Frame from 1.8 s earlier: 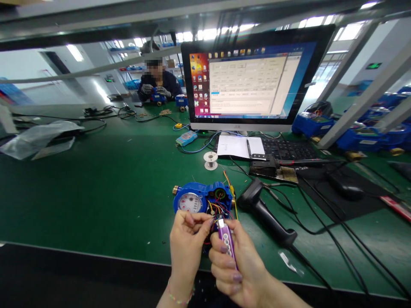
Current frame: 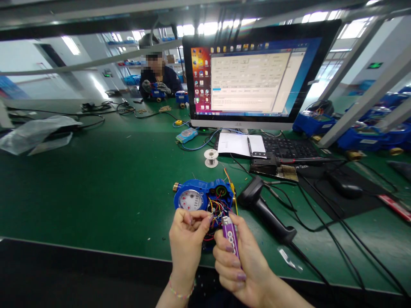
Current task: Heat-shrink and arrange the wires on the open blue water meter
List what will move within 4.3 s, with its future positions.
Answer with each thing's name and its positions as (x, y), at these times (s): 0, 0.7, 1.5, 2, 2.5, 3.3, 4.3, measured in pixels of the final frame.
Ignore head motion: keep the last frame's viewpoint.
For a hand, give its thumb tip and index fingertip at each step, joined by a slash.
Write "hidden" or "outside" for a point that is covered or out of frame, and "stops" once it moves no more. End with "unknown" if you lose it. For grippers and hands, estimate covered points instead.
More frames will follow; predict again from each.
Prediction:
purple lighter: (231, 240) (231, 239) (231, 240) (227, 241) (227, 241) (231, 239) (236, 218)
left hand: (208, 217)/(189, 224) (209, 216)/(190, 224) (210, 217)/(190, 224) (210, 216)/(191, 224) (211, 215)/(192, 224) (210, 216)/(191, 224) (209, 213)/(213, 216)
right hand: (229, 218)/(231, 249) (227, 220)/(232, 246) (227, 217)/(231, 245) (222, 221)/(227, 247) (224, 218)/(227, 249) (228, 218)/(231, 242) (227, 211)/(222, 218)

